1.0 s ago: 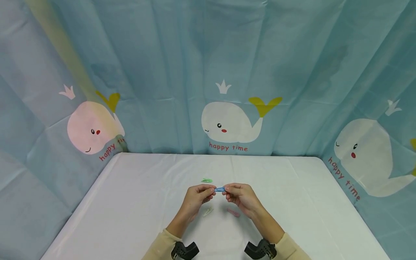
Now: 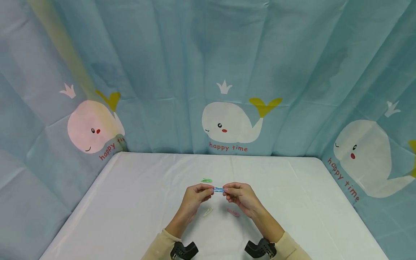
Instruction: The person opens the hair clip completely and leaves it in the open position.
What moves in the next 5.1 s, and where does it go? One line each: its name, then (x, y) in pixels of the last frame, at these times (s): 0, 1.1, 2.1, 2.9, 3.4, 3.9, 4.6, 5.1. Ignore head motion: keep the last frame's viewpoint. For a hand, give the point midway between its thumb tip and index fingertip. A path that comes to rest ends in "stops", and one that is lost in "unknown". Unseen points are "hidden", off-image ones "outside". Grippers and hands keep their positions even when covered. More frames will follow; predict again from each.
blue hair clip: (219, 190) (219, 191) (214, 190) (208, 195) (208, 198) stops
left hand: (210, 190) (209, 191) (205, 191) (198, 198) (198, 201) (198, 201) (199, 209) (202, 216)
right hand: (219, 190) (219, 191) (214, 190) (208, 196) (207, 199) (209, 199) (210, 203) (208, 208)

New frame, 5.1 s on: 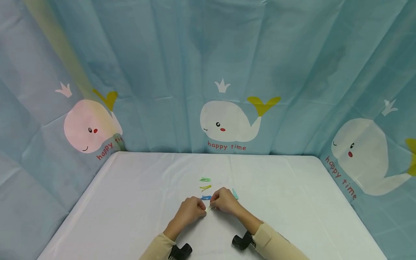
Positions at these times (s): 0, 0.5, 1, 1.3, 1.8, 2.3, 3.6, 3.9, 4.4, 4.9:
white hair clip: (208, 209) (208, 211) (209, 208) (210, 203) (213, 196) (215, 194) stops
left hand: (200, 215) (199, 216) (200, 213) (202, 208) (204, 201) (207, 197) (209, 193) stops
right hand: (207, 207) (206, 210) (208, 207) (208, 203) (212, 197) (215, 195) stops

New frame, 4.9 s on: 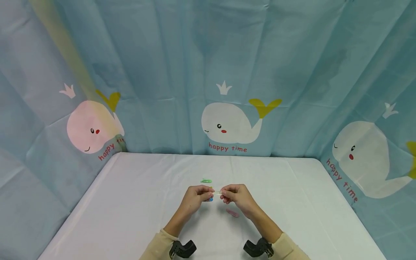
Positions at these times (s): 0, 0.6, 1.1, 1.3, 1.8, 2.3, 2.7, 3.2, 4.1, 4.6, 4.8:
white hair clip: (218, 192) (217, 191) (216, 189) (216, 189) (216, 189) (216, 189) (218, 185) (221, 177) (225, 177) stops
left hand: (209, 194) (208, 193) (208, 190) (208, 190) (208, 190) (208, 190) (209, 186) (213, 177) (218, 177) stops
right hand: (216, 194) (216, 192) (216, 188) (216, 188) (216, 189) (216, 188) (218, 185) (221, 179) (226, 177) stops

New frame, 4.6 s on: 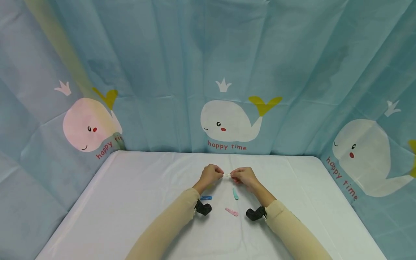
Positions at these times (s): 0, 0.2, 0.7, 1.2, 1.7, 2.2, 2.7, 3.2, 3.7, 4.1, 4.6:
left hand: (219, 177) (219, 178) (219, 178) (220, 180) (228, 188) (229, 192) (228, 193) (228, 193) (228, 191) (227, 190) (224, 189)
right hand: (227, 176) (228, 177) (227, 178) (228, 180) (233, 187) (235, 199) (234, 201) (237, 199) (237, 195) (235, 192) (232, 189)

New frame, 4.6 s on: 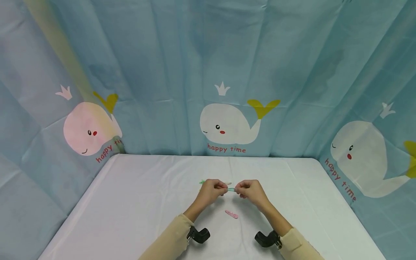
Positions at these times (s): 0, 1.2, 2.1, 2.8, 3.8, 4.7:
right hand: (232, 191) (226, 193) (226, 194) (226, 193) (225, 192) (223, 190)

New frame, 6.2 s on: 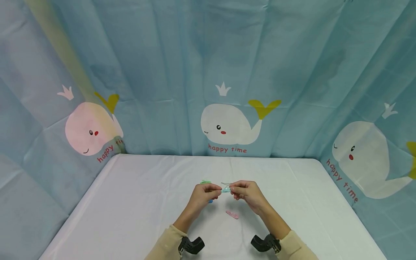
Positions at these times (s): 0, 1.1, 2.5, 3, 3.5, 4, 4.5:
left hand: (218, 192) (218, 190) (221, 191) (221, 192) (221, 193) (220, 195) (221, 201)
right hand: (226, 189) (227, 187) (230, 189) (231, 190) (230, 191) (233, 193) (232, 201)

